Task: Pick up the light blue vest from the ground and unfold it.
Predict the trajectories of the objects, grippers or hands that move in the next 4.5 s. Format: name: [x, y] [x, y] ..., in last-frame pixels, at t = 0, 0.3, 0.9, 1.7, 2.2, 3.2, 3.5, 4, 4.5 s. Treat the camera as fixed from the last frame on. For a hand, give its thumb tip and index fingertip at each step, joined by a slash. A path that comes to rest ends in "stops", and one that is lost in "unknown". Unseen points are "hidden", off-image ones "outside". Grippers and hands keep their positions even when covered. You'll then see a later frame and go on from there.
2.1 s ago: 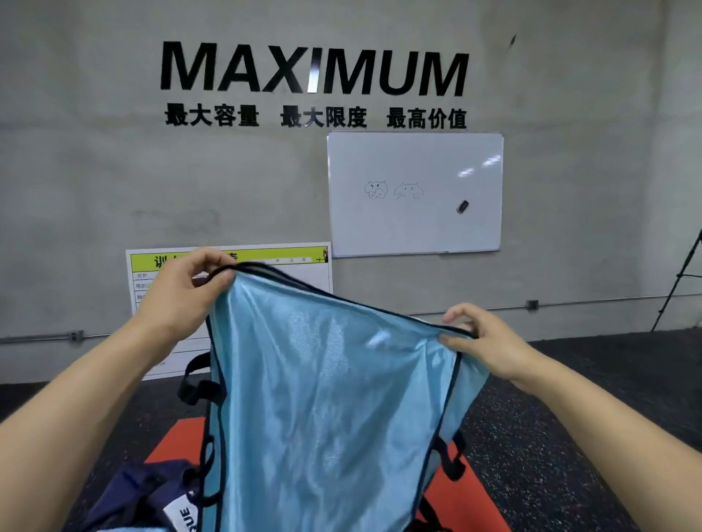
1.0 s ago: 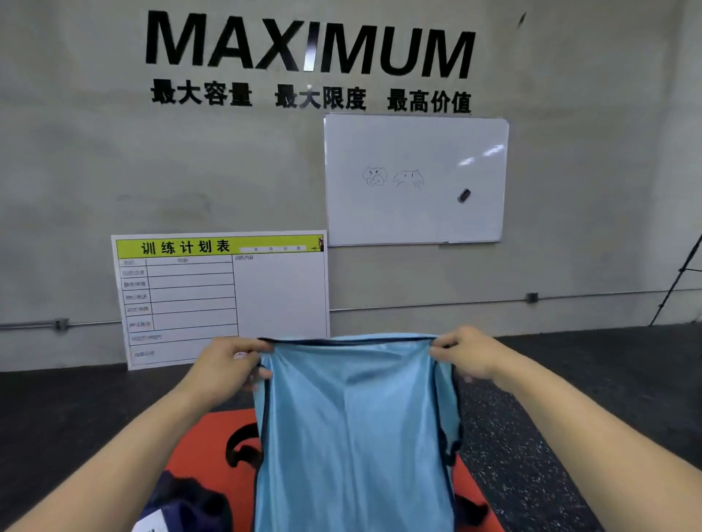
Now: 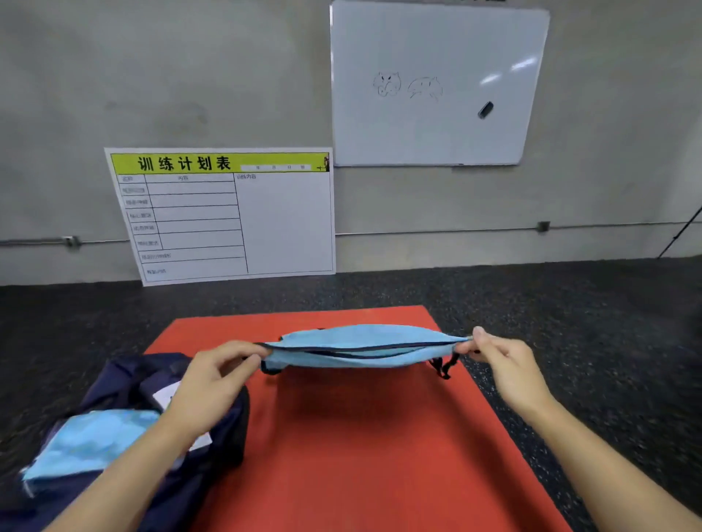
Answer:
light blue vest with black trim: [360, 343] [353, 430] [355, 442] [354, 442] [351, 439] [350, 433] [351, 430] [349, 392] [347, 331]
left hand: [257, 364]/[269, 362] [265, 524]/[271, 526] outside [256, 494]/[256, 498] outside [262, 523]/[251, 516] [252, 506]/[256, 488] [221, 372]/[228, 368] [130, 132]/[161, 135]
right hand: [475, 328]/[454, 352] [460, 460]/[461, 494] [479, 502]/[470, 494] [487, 488]/[465, 495] [476, 493]/[464, 506] [460, 513]/[468, 508] [464, 495]/[456, 472] [479, 355]/[472, 355] [560, 160]/[531, 176]

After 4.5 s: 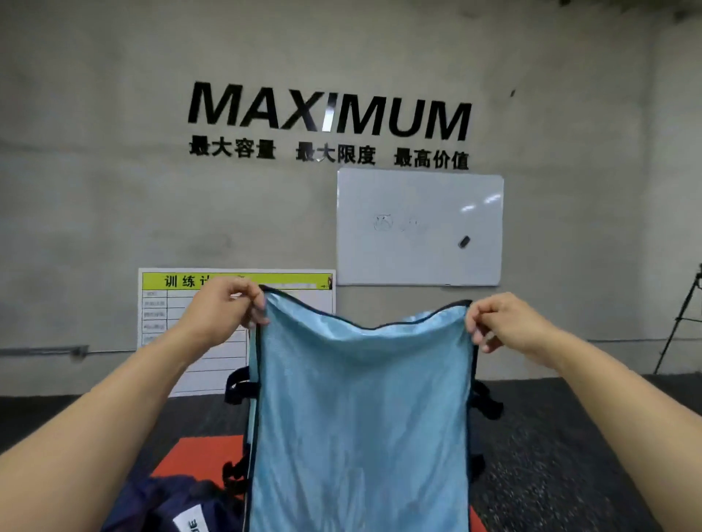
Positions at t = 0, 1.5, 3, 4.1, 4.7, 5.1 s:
light blue vest with black trim: [362, 439] [363, 404] outside outside stops
left hand: [236, 302]/[256, 307] [272, 283]/[300, 307] outside outside outside outside
right hand: [493, 321]/[475, 332] [441, 292]/[432, 311] outside outside outside outside

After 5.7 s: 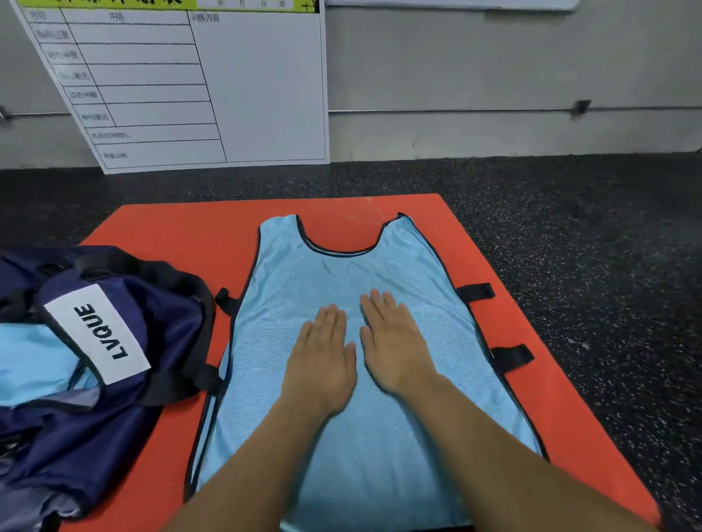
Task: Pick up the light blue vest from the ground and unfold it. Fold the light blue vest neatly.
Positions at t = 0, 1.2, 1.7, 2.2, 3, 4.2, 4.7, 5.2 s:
light blue vest with black trim: [353, 362] [347, 347] [350, 350] [356, 362] [357, 380] [359, 335] [353, 331] [360, 341]
left hand: [349, 343]/[337, 315] [332, 276]/[321, 256] [321, 295]/[308, 276] [270, 397]/[270, 357] [199, 528]/[213, 492] [240, 374]/[264, 382] [248, 374]/[263, 359] [247, 391]/[258, 358]
right hand: [367, 323]/[368, 295] [343, 274]/[345, 255] [383, 292]/[390, 285] [456, 360]/[456, 330] [530, 492]/[515, 457] [498, 367]/[470, 353] [484, 362]/[471, 339] [487, 394]/[471, 352]

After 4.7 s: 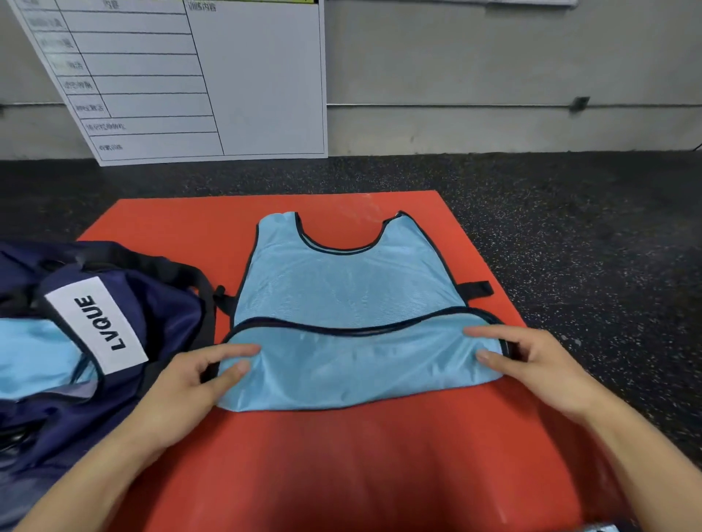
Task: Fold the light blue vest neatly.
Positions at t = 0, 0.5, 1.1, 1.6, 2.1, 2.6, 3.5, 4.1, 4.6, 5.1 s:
light blue vest with black trim: [351, 327] [358, 336] [379, 438] [374, 419] [373, 363] [370, 350] stops
left hand: [247, 368]/[262, 354] [246, 385]/[257, 353] outside/[240, 465] [231, 415]/[242, 376] [263, 308]/[273, 287] [264, 304]/[271, 276] [350, 352]/[338, 333] [303, 362]/[286, 337] [268, 350]/[252, 315] [269, 328]/[259, 314]
right hand: [480, 357]/[467, 334] [482, 389]/[466, 347] [534, 507]/[512, 445] [526, 433]/[508, 379] [474, 328]/[463, 300] [466, 307]/[461, 280] [365, 343]/[371, 314] [406, 366]/[412, 328] [389, 346]/[382, 313] [286, 296]/[272, 287]

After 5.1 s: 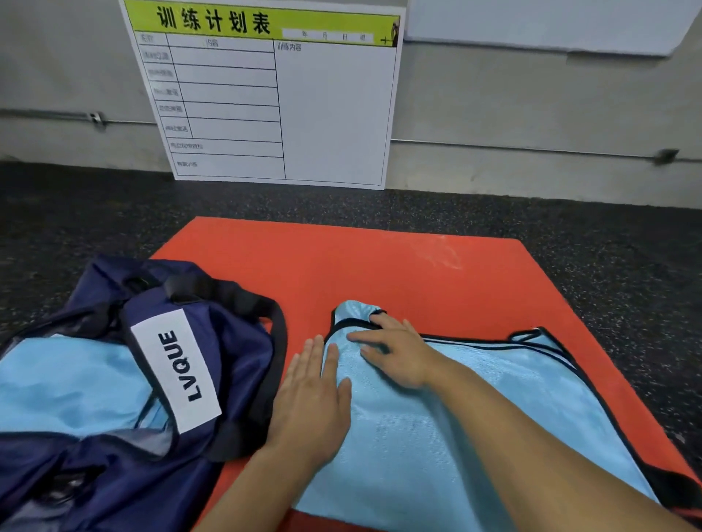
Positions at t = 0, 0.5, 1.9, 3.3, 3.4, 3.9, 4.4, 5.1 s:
light blue vest with black trim: [461, 428] [478, 389] [481, 425] [460, 479] [456, 469] [451, 457] [459, 460] [463, 455]
left hand: [344, 384]/[330, 362] [367, 365]/[360, 328] outside outside outside [332, 482]/[330, 481] [353, 517]/[360, 464] [366, 493]/[371, 498]
right hand: [362, 347]/[347, 333] [452, 303]/[453, 278] outside/[604, 474] outside outside outside/[564, 482] [598, 504]/[576, 471] outside/[591, 523]

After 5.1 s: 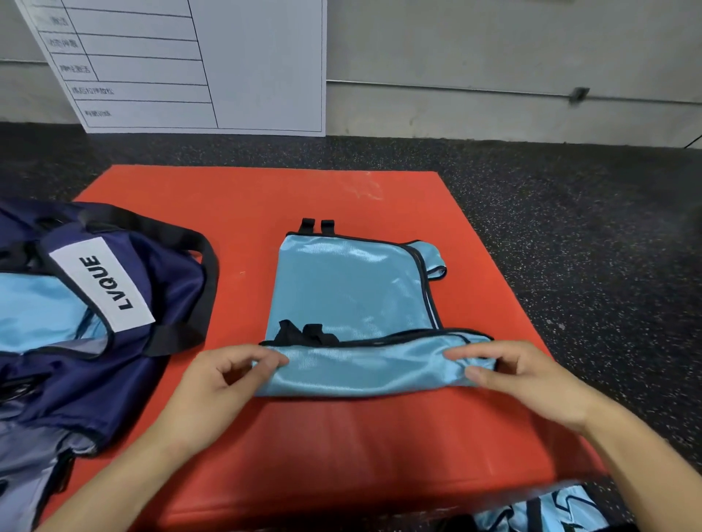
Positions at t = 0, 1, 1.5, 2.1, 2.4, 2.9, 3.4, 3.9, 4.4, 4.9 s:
light blue vest with black trim: [356, 324] [357, 347] [359, 412] [360, 371] [359, 354] [359, 342] stops
left hand: [281, 357]/[286, 362] [273, 389]/[290, 361] [259, 466]/[274, 420] [278, 362]/[293, 335] [286, 326]/[300, 301] [285, 308]/[298, 277] [280, 320]/[284, 292] [309, 328]/[292, 295] [317, 343]/[303, 305] [315, 347]/[305, 309]
right hand: [465, 375]/[446, 355] [442, 388]/[424, 373] [457, 471]/[434, 429] [436, 376]/[419, 342] [429, 339]/[414, 313] [424, 313]/[410, 285] [426, 296]/[429, 267] [404, 313]/[413, 282] [390, 320]/[391, 290] [356, 334]/[350, 301]

